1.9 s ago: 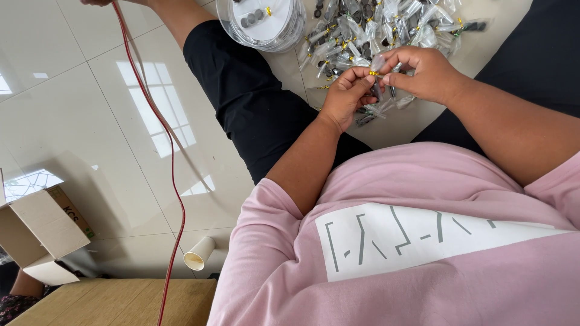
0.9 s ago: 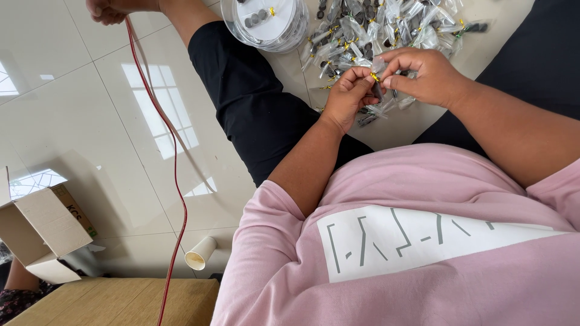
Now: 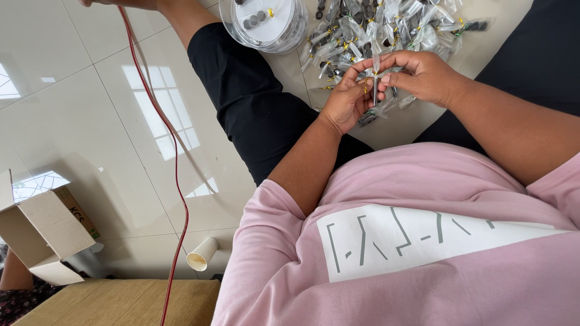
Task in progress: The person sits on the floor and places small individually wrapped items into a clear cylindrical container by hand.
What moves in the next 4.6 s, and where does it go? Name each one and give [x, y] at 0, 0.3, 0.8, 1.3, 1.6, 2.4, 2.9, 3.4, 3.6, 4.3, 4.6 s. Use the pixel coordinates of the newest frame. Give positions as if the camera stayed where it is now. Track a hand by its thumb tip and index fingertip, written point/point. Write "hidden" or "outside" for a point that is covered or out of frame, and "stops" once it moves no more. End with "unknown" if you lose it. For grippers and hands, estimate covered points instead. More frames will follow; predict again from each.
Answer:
clear packet of dark round pieces with gold tie: [375, 81] [379, 86] [379, 80] [382, 77] [384, 77] [381, 79] [379, 77] [379, 78] [381, 78] [388, 73] [380, 84]
left hand: [370, 81]/[373, 62] [374, 85]/[380, 69] [375, 82]/[377, 75] [376, 84]/[378, 76] [383, 89]/[381, 75] [375, 82]/[375, 77] [371, 79]/[377, 69] [372, 79]/[372, 75] [374, 81]/[378, 74] [379, 88]/[381, 73] [382, 91]/[381, 80]
right hand: [387, 82]/[380, 74] [387, 81]/[388, 78] [392, 78]/[393, 77] [393, 77]/[393, 77] [392, 76]/[393, 77] [391, 80]/[382, 78] [391, 79]/[387, 75] [387, 85]/[385, 75] [387, 83]/[384, 74] [393, 79]/[392, 60] [389, 76]/[393, 72]

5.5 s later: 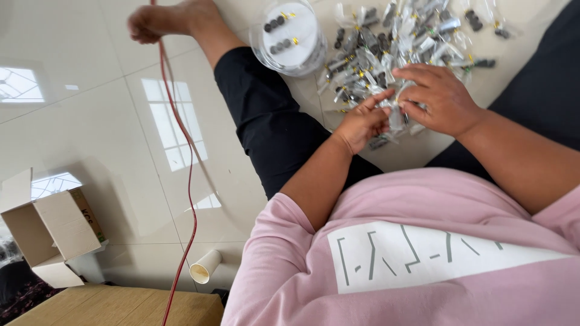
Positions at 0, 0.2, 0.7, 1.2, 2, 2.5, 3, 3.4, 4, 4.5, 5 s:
clear packet of dark round pieces with gold tie: [396, 110] [396, 115] [402, 112] [397, 109] [328, 79] [285, 60] stops
clear packet of dark round pieces with gold tie: hidden hidden hidden hidden hidden hidden hidden [363, 89] [396, 88] [381, 85] [387, 91]
left hand: [388, 111]/[392, 93] [392, 118]/[396, 103] [391, 120]/[395, 110] [394, 119]/[397, 111] [291, 49]/[297, 27] [341, 71]/[346, 58] [341, 92]/[349, 74] [358, 98]/[365, 84] [380, 99]/[370, 87] [380, 100]/[377, 91] [394, 111]/[381, 96]
right hand: [405, 105]/[404, 100] [405, 109]/[403, 104] [408, 109]/[407, 111] [404, 111]/[406, 106] [406, 96]/[398, 81] [429, 61]/[426, 53] [425, 65]/[420, 59] [412, 78]/[406, 67] [396, 95]/[399, 86] [391, 97]/[389, 85] [392, 99]/[400, 96]

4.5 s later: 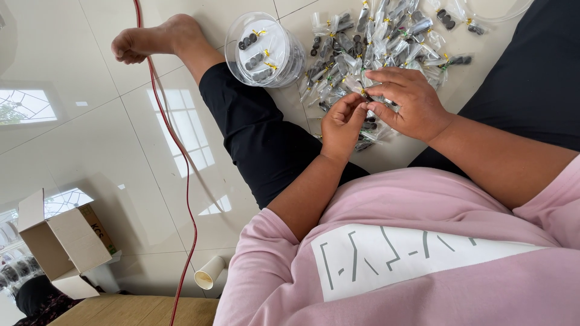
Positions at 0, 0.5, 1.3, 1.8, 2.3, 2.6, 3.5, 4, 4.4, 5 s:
clear packet of dark round pieces with gold tie: [361, 91] [367, 95] [373, 102] [372, 102] [370, 96] [373, 99] [372, 109] [375, 130] [283, 66] [269, 52]
left hand: [363, 105]/[360, 96] [377, 114]/[364, 100] [371, 117]/[374, 103] [374, 119]/[371, 103] [369, 112]/[367, 99] [370, 114]/[369, 99] [367, 109]/[371, 109] [375, 127]/[373, 126] [277, 55]/[260, 37] [314, 67]/[310, 57]
right hand: [369, 103]/[366, 92] [371, 105]/[379, 101] [385, 103]/[384, 95] [383, 103]/[383, 100] [386, 92]/[379, 94] [382, 100]/[382, 99] [378, 108]/[380, 107] [381, 129]/[378, 111] [381, 107]/[375, 91] [389, 91]/[384, 83]

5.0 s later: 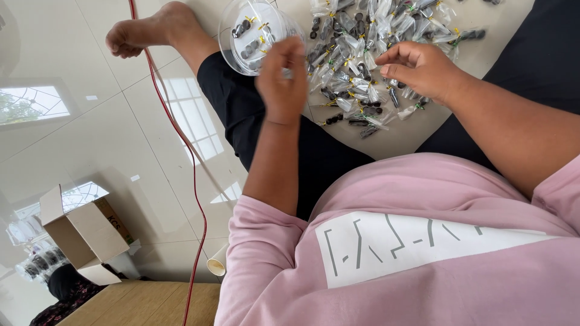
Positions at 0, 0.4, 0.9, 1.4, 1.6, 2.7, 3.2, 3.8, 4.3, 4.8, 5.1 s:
clear packet of dark round pieces with gold tie: hidden hidden [349, 91] [358, 92] [358, 93] [366, 97] [366, 92] [363, 98] [362, 99] [364, 102] [367, 102]
left hand: [303, 51]/[298, 41] [320, 74]/[319, 60] [343, 96]/[343, 89] [361, 102]/[353, 94] [359, 98]/[357, 99] [367, 107]/[363, 94] [371, 111]/[363, 103] [368, 110]/[363, 106] [358, 97]/[362, 94] [357, 99]/[361, 97] [360, 103]/[363, 101]
right hand: [385, 72]/[380, 64] [386, 75]/[380, 67] [372, 89]/[363, 65] [362, 112]/[366, 102] [360, 116]/[363, 107] [366, 112]/[369, 114] [368, 106]/[368, 105] [365, 115]/[364, 115] [361, 123]/[352, 113] [364, 116]/[362, 110] [366, 113]/[365, 111]

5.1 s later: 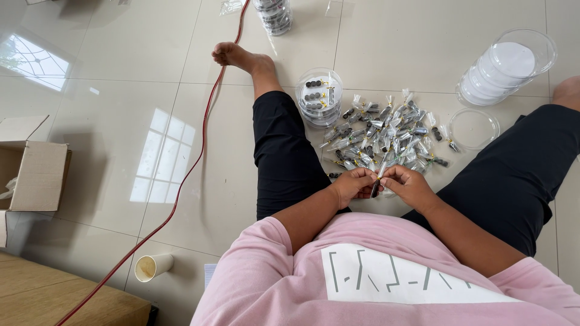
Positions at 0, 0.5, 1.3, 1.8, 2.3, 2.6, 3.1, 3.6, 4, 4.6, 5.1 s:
clear packet of dark round pieces with gold tie: [378, 181] [378, 182] [380, 180] [381, 181] [382, 174] [339, 106] [318, 105] stops
clear packet of dark round pieces with gold tie: [333, 175] [333, 175] [333, 175] [333, 175] [333, 175] [333, 175] [345, 175] [355, 175] [362, 174] [386, 179] [378, 177]
left hand: [375, 178]/[377, 177] [374, 176]/[373, 177] [377, 177]/[376, 179] [380, 185]/[381, 181] [380, 180]/[379, 175] [342, 115]/[336, 110] [363, 168]/[365, 154] [350, 183]/[353, 180] [364, 179]/[359, 179] [382, 187]/[377, 194] [381, 171]/[385, 180]
right hand: [382, 182]/[381, 180] [380, 183]/[380, 180] [381, 179]/[379, 173] [382, 178]/[384, 175] [385, 174]/[385, 168] [396, 171]/[393, 161] [399, 171]/[397, 163] [393, 183]/[392, 176] [403, 175]/[400, 167] [387, 183]/[391, 183] [385, 183]/[381, 174]

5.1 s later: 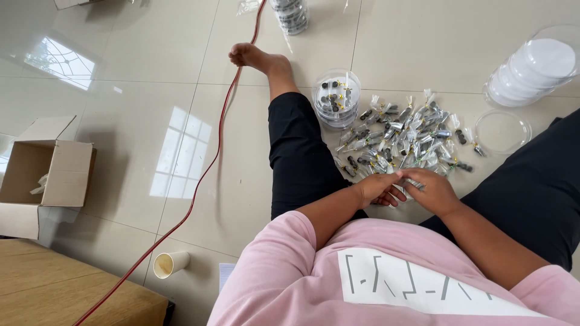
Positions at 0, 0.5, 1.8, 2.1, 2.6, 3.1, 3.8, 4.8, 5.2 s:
left hand: [400, 173]/[404, 182] [395, 189]/[396, 182] [395, 185]/[399, 184] [396, 188]/[398, 188] [395, 189]/[395, 187] [398, 190]/[396, 190] [399, 186]/[400, 188] [400, 194]/[399, 187] [401, 194]/[399, 187]
right hand: [404, 185]/[400, 176] [403, 185]/[398, 179] [406, 186]/[403, 181] stops

